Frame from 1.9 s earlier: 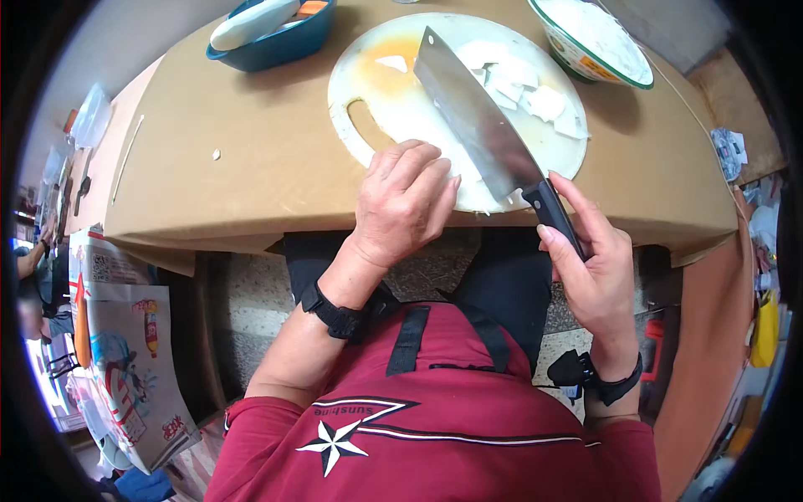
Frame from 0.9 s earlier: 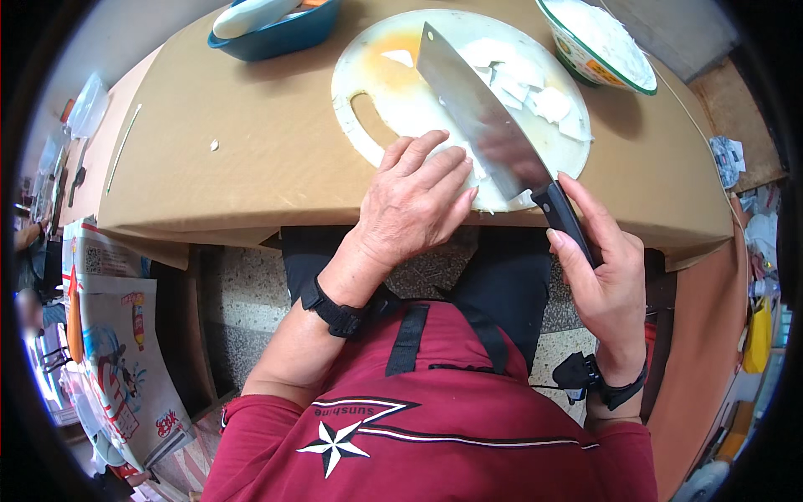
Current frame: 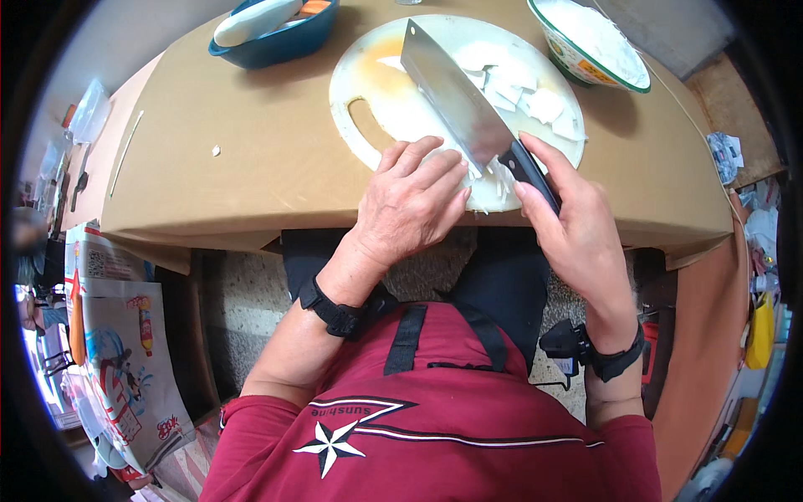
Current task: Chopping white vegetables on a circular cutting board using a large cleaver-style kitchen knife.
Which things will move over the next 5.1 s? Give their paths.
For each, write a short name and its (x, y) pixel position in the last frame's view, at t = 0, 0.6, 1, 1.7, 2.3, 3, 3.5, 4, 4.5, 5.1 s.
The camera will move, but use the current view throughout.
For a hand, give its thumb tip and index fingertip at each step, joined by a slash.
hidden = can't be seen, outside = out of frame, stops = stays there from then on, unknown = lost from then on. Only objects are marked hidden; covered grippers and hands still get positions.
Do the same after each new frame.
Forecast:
steel cleaver with black handle: (467, 108) (491, 136) (487, 142) (467, 102) (487, 139) (473, 146) (509, 118) (514, 113) (511, 122) (439, 165)
left hand: (459, 190)/(461, 167) (459, 190)/(461, 165) (457, 190)/(464, 165) (458, 191)/(464, 163) (444, 179)/(446, 159) (440, 174)/(443, 159) (442, 175)/(444, 158) (439, 174)/(444, 156) (439, 177)/(448, 155) (441, 193)/(442, 193)
right hand: (526, 189)/(526, 143) (557, 235)/(558, 175) (550, 243)/(551, 186) (517, 183)/(519, 139) (549, 238)/(550, 178) (536, 235)/(531, 176) (565, 215)/(568, 166) (571, 206)/(574, 156) (547, 230)/(567, 176) (536, 249)/(534, 217)

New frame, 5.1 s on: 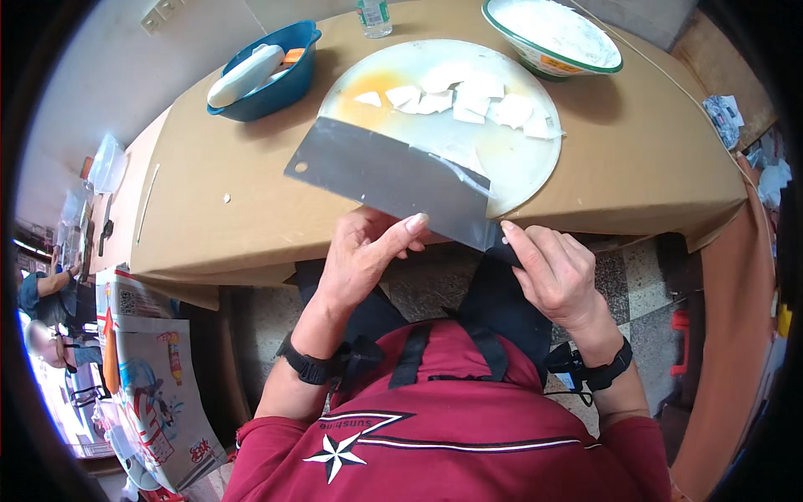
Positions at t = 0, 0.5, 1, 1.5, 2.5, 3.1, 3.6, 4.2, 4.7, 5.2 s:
steel cleaver with black handle: (412, 188) (400, 197) (397, 199) (400, 198) (366, 194) (335, 205) (337, 210) (446, 153) (453, 171) (448, 173)
left hand: (414, 214)/(420, 214) (401, 204)/(423, 213) (402, 209)/(420, 216) (404, 210)/(421, 216) (356, 200)/(376, 204) (312, 209)/(331, 206) (316, 213)/(339, 215) (413, 203)/(416, 204) (427, 210)/(423, 189) (429, 214)/(426, 189)
right hand: (522, 254)/(510, 222) (472, 282)/(468, 209) (476, 227)/(474, 162) (467, 223)/(463, 159) (503, 241)/(503, 185) (501, 220)/(495, 185) (496, 208)/(488, 184) (513, 276)/(515, 217) (529, 287)/(527, 228) (525, 285)/(522, 225)

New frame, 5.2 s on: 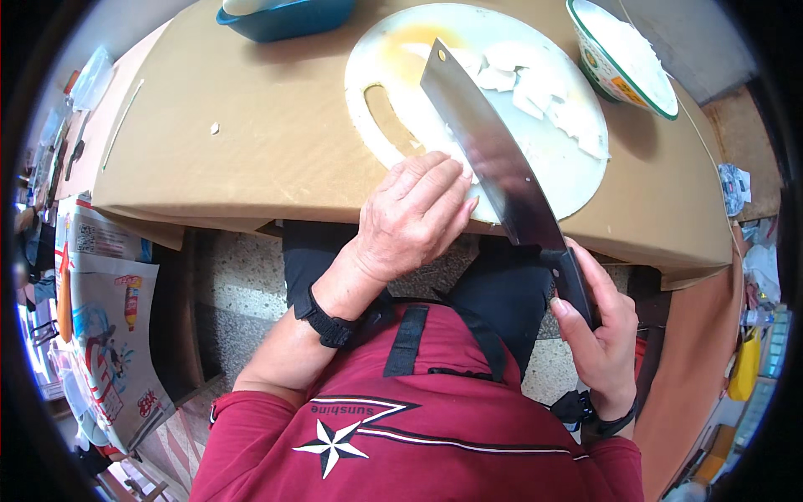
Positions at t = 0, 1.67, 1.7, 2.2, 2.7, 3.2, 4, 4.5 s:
steel cleaver with black handle: (502, 163) (499, 168) (499, 167) (468, 127) (485, 125) (494, 149) (498, 161) (489, 164)
right hand: (556, 306)/(566, 243) (557, 308)/(566, 244) (557, 308)/(566, 243) (535, 248)/(535, 192) (549, 239)/(551, 187) (558, 283)/(569, 218) (558, 295)/(569, 230) (552, 302)/(561, 239)

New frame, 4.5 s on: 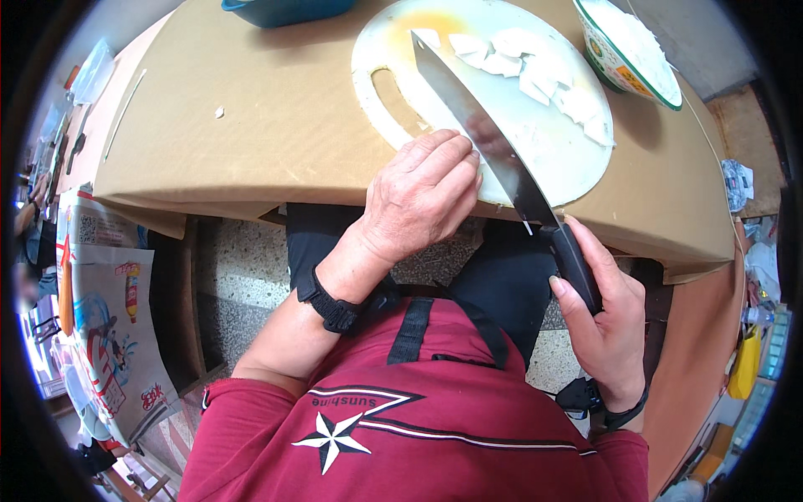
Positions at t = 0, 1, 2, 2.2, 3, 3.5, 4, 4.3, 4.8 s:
steel cleaver with black handle: (496, 147) (501, 131) (508, 139) (503, 139) (510, 146) (510, 149) (501, 147) (488, 128) (454, 74)
right hand: (559, 285)/(567, 222) (566, 256)/(570, 195) (568, 277)/(575, 214) (564, 277)/(572, 214) (570, 282)/(577, 218) (569, 289)/(577, 224) (559, 285)/(569, 216) (548, 258)/(558, 187) (517, 168)/(518, 117)

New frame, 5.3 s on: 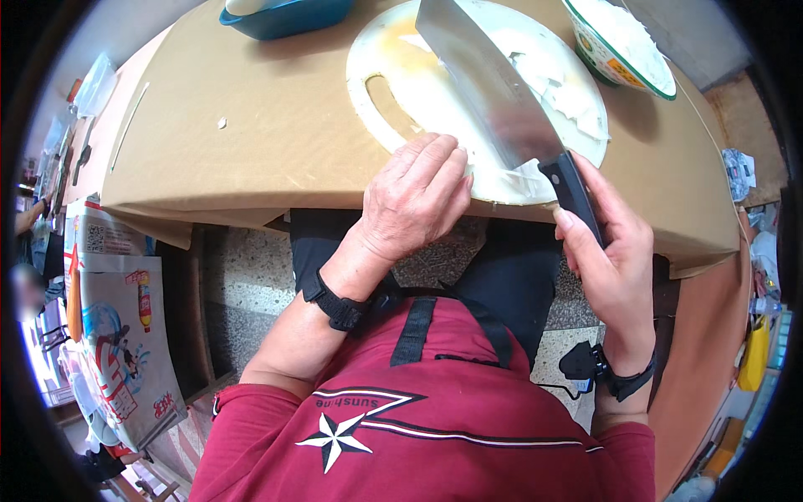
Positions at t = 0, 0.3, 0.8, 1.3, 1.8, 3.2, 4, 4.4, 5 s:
steel cleaver with black handle: (499, 97) (494, 117) (490, 131) (494, 131) (494, 133) (489, 93) (488, 127) (484, 131) (462, 121)
right hand: (560, 218)/(566, 162) (557, 250)/(564, 185) (554, 264)/(560, 195) (556, 268)/(565, 199) (557, 267)/(563, 198) (551, 203)/(554, 154) (553, 258)/(559, 193) (550, 262)/(557, 195) (532, 236)/(533, 170)

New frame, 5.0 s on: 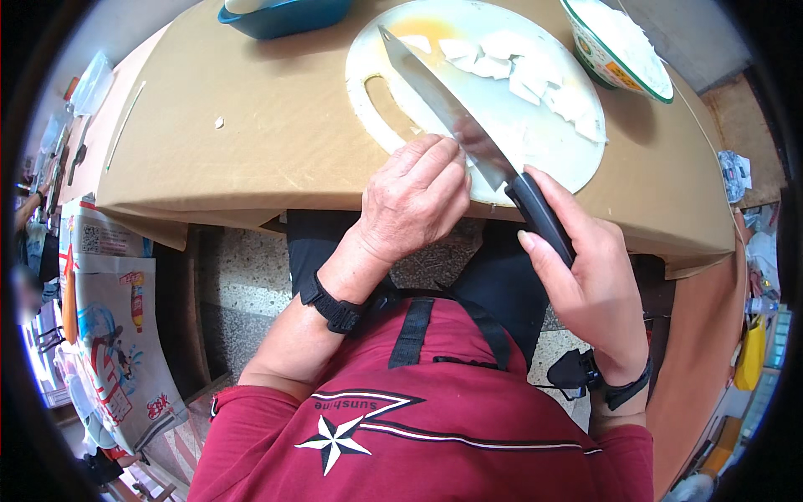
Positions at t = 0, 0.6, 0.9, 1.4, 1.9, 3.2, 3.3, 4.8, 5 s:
steel cleaver with black handle: (460, 123) (460, 96) (474, 102) (474, 110) (487, 117) (489, 142) (489, 142) (462, 120) (445, 89)
right hand: (530, 238)/(531, 171) (524, 191)/(524, 137) (542, 218)/(545, 160) (541, 229)/(544, 175) (555, 242)/(560, 184) (553, 268)/(561, 204) (552, 268)/(562, 204) (530, 230)/(532, 168) (513, 184)/(513, 130)

